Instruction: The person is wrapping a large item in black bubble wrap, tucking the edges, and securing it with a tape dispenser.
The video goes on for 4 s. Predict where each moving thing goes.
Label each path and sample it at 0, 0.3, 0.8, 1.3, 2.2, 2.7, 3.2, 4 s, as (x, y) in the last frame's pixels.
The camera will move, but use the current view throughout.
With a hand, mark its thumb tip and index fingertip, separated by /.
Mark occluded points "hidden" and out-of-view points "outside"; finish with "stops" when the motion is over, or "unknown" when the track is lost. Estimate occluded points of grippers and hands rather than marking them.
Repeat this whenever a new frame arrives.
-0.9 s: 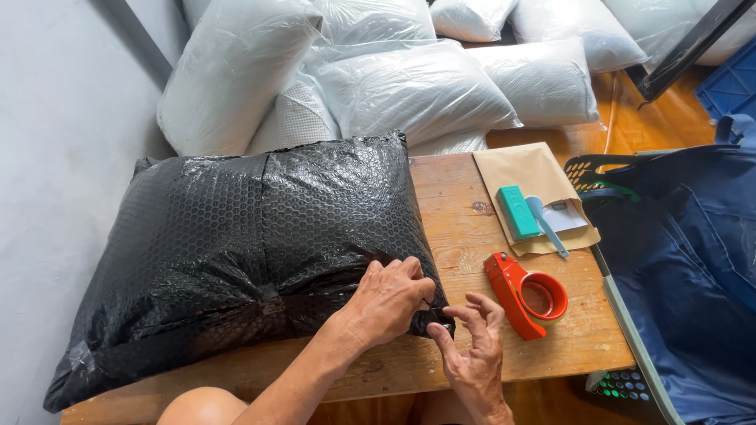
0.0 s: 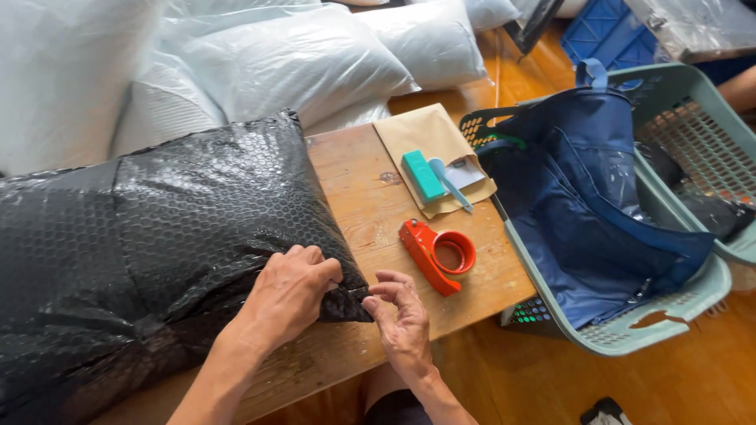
black bubble-wrapped package: (148, 266) (165, 240) (168, 243) (134, 271) (107, 286) (109, 287) (114, 286) (116, 279)
small piece of clear tape: hidden hidden (503, 318) (449, 304) (330, 283) (328, 280) (333, 276) (335, 276)
left hand: (324, 281)/(331, 282) (322, 281)/(325, 283) (328, 283)/(328, 279) (323, 274)/(333, 262) (313, 274)/(323, 256) (316, 273)/(324, 255) (312, 278)/(321, 252) (321, 292)/(332, 247)
right hand: (366, 304)/(369, 293) (484, 337)/(470, 336) (509, 322)/(503, 319) (466, 318)/(460, 313) (344, 278)/(347, 279) (334, 283)/(347, 279) (329, 296)/(343, 262) (337, 288)/(346, 277)

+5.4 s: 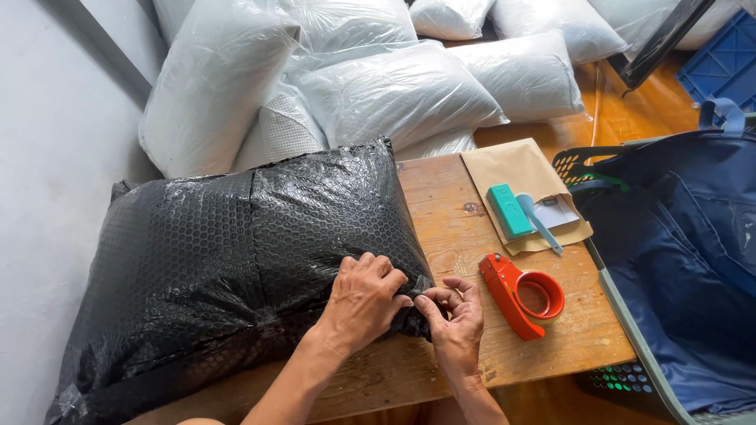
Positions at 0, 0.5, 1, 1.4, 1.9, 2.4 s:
left hand: (405, 298)/(396, 284) (409, 296)/(403, 294) (411, 296)/(404, 290) (410, 294)/(404, 288) (408, 294)/(405, 286) (409, 286)/(403, 268)
right hand: (421, 302)/(444, 281) (419, 308)/(442, 275) (432, 294)/(452, 272) (430, 290)/(450, 270) (429, 289)/(449, 269) (425, 285)/(449, 267)

